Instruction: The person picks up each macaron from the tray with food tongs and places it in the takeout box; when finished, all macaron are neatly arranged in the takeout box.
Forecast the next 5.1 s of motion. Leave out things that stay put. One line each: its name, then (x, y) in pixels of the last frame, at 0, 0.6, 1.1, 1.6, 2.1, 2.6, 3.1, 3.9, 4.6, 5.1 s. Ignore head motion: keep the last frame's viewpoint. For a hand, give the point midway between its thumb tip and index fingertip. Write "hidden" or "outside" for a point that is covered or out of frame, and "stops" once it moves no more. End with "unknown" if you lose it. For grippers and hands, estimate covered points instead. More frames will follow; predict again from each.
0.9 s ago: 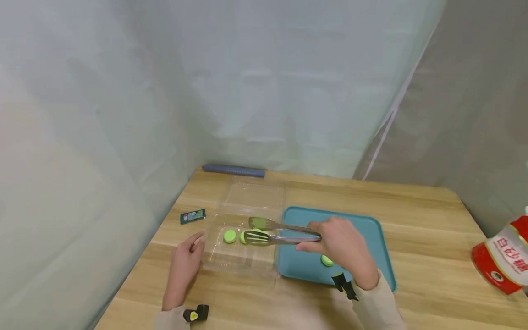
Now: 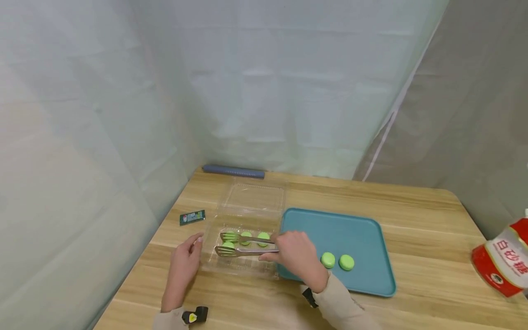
metal food tongs: (260, 247) (257, 249) (255, 251) (259, 249) (281, 242) (308, 247) (333, 256) (364, 270) (361, 268) (356, 256)
green macaron: (228, 247) (224, 254) (221, 261) stops
green macaron: (328, 260) (328, 260) (328, 260) (328, 260) (328, 260) (328, 260) (328, 260) (328, 260) (325, 258) (316, 245)
right hand: (261, 259) (256, 261) (254, 263) (259, 261) (279, 252) (307, 260) (332, 270) (363, 285) (363, 283) (358, 273)

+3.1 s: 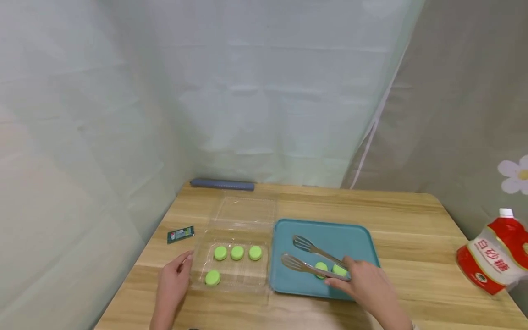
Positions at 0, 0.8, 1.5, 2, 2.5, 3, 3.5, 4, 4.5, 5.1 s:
metal food tongs: (327, 265) (357, 277) (355, 275) (349, 264) (328, 253) (301, 251) (278, 254) (271, 260) (265, 268) (264, 268)
green macaron: (321, 270) (321, 270) (319, 267) (310, 254) (286, 245) (261, 246) (240, 254) (237, 262) (235, 272) (234, 274)
right hand: (327, 280) (357, 293) (357, 290) (352, 280) (330, 269) (306, 265) (284, 269) (274, 274) (269, 280) (267, 280)

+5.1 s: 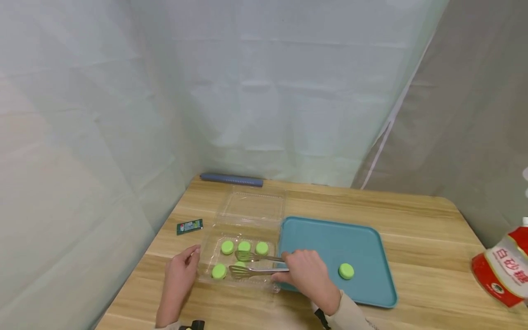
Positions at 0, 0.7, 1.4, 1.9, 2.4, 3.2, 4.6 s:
metal food tongs: (270, 265) (277, 260) (309, 256) (337, 259) (359, 272) (378, 288) (363, 273)
green macaron: (346, 271) (346, 271) (346, 271) (346, 271) (346, 271) (346, 271) (323, 259)
right hand: (272, 277) (279, 272) (308, 267) (337, 276) (357, 288) (380, 307) (365, 289)

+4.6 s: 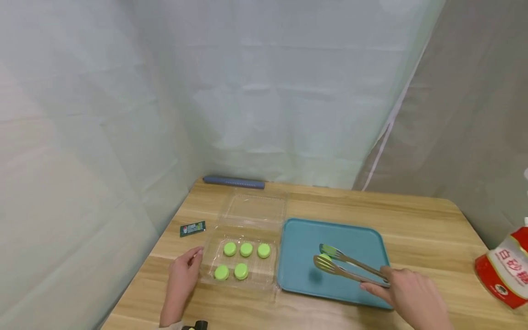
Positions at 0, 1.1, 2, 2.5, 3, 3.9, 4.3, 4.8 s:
metal food tongs: (363, 273) (305, 255) (287, 258) (288, 258) (288, 255) (301, 248) (310, 248) (332, 247)
green macaron: (324, 260) (268, 254) (261, 266) (262, 270) stops
right hand: (366, 290) (309, 271) (290, 269) (288, 271) (290, 269) (300, 262) (309, 263) (329, 260)

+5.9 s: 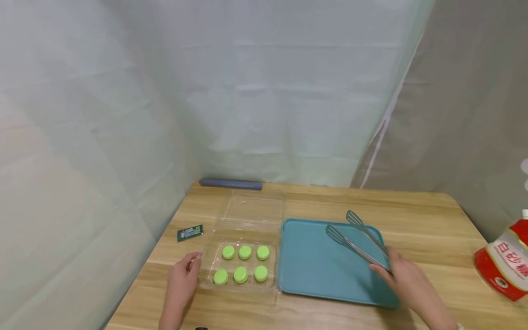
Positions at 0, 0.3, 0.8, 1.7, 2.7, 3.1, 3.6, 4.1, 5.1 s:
metal food tongs: (370, 248) (379, 252) (400, 255) (428, 261) (434, 272) (432, 274) (430, 275) stops
right hand: (370, 258) (377, 264) (400, 266) (429, 274) (434, 289) (431, 291) (428, 294) (424, 265) (397, 228)

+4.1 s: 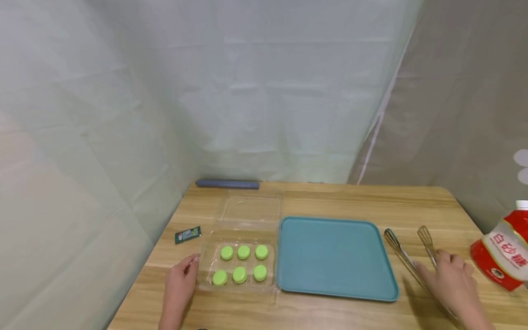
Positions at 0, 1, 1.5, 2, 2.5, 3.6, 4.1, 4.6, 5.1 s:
right hand: (422, 259) (394, 223) (360, 213) (333, 209) (306, 206) (274, 221) (275, 217) (275, 212) (275, 213)

